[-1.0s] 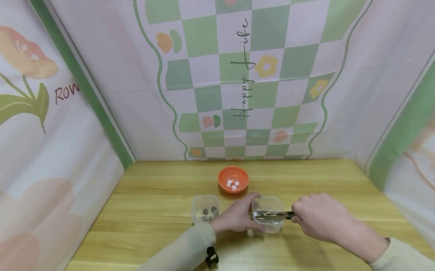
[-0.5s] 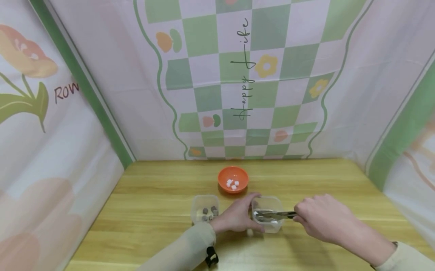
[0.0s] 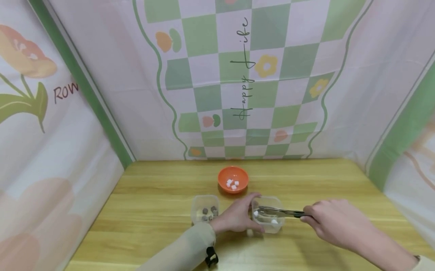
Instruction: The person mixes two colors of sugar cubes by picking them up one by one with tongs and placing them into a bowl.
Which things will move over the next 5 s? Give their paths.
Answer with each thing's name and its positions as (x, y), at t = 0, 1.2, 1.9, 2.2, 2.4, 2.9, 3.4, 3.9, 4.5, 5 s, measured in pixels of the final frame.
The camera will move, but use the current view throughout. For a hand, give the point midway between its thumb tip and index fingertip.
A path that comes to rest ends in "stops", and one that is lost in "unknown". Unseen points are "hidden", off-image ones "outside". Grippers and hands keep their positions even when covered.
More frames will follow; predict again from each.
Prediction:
metal tongs with black handles: (285, 213) (291, 211) (285, 202) (280, 196) (277, 193) (271, 186) (264, 183) (258, 181) (255, 179) (260, 179)
white sugar cube: hidden (263, 203) (255, 193) (250, 187) (249, 184) (245, 179) (239, 178) (235, 178) (231, 182) (231, 182)
right hand: (315, 223) (320, 223) (312, 215) (305, 207) (301, 203) (293, 194) (284, 189) (279, 187) (276, 187) (281, 186)

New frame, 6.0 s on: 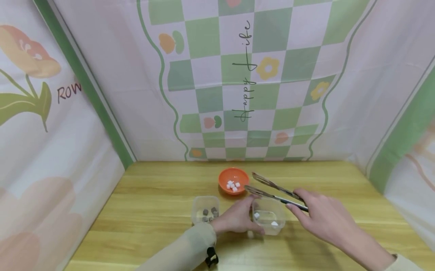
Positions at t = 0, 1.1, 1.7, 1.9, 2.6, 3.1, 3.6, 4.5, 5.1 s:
metal tongs with black handles: (279, 193) (296, 205) (290, 215) (287, 215) (281, 216) (278, 214) (280, 216) (288, 214) (291, 214)
white sugar cube: (257, 216) (257, 216) (257, 216) (257, 216) (257, 216) hidden hidden (260, 209) (260, 207)
right hand: (299, 200) (319, 214) (316, 228) (311, 227) (305, 223) (303, 218) (306, 222) (317, 226) (318, 225)

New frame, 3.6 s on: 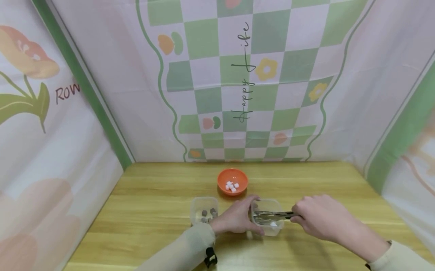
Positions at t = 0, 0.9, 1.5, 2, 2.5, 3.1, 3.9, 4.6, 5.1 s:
metal tongs with black handles: (279, 216) (286, 215) (289, 215) (291, 213) (287, 205) (276, 192) (262, 183) (259, 182) (271, 185)
white sugar cube: hidden (259, 209) (259, 207) (259, 203) (255, 195) (246, 183) (236, 179) (235, 186) (235, 186)
right hand: (305, 222) (316, 227) (317, 226) (317, 224) (313, 218) (303, 204) (281, 191) (280, 189) (294, 194)

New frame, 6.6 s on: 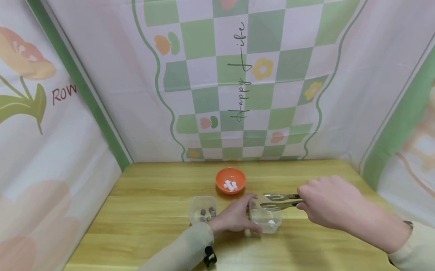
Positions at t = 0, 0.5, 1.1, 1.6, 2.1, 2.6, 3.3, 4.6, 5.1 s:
metal tongs with black handles: (287, 201) (280, 208) (274, 212) (273, 213) (272, 214) (275, 210) (277, 210) (288, 213) (290, 213)
white sugar cube: (271, 222) hidden hidden hidden hidden hidden hidden (261, 209) (262, 206)
right hand: (314, 206) (304, 206) (295, 203) unknown

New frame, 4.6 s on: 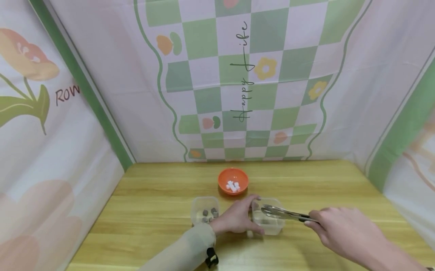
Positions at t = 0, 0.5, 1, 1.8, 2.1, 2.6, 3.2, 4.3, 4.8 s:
metal tongs with black handles: (291, 215) (294, 215) (295, 215) (284, 204) (276, 195) (267, 187) (257, 184) (260, 183) (264, 188)
white sugar cube: (264, 211) (265, 208) (265, 206) (253, 194) (248, 186) (243, 181) (235, 179) (234, 185) hidden
right hand: (320, 228) (324, 230) (324, 229) (307, 215) (299, 206) (287, 195) (277, 191) (281, 192) (284, 197)

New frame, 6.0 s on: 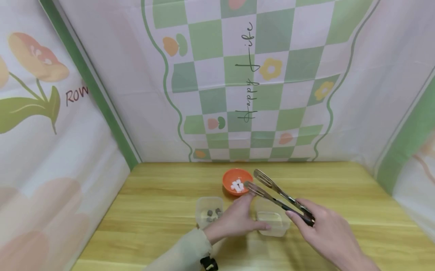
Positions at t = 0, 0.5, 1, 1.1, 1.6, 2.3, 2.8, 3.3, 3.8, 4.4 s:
metal tongs with black handles: (281, 199) (278, 202) (272, 203) (271, 204) (265, 208) (255, 214) (254, 213) (250, 207) (244, 203) (236, 203)
left hand: (274, 204) (265, 206) (243, 206) (237, 206) (214, 203) (210, 208) (212, 209) (215, 209) stops
right hand: (298, 207) (296, 211) (291, 212) (289, 213) (283, 218) (276, 223) (274, 224) (270, 215) (263, 211) (256, 211)

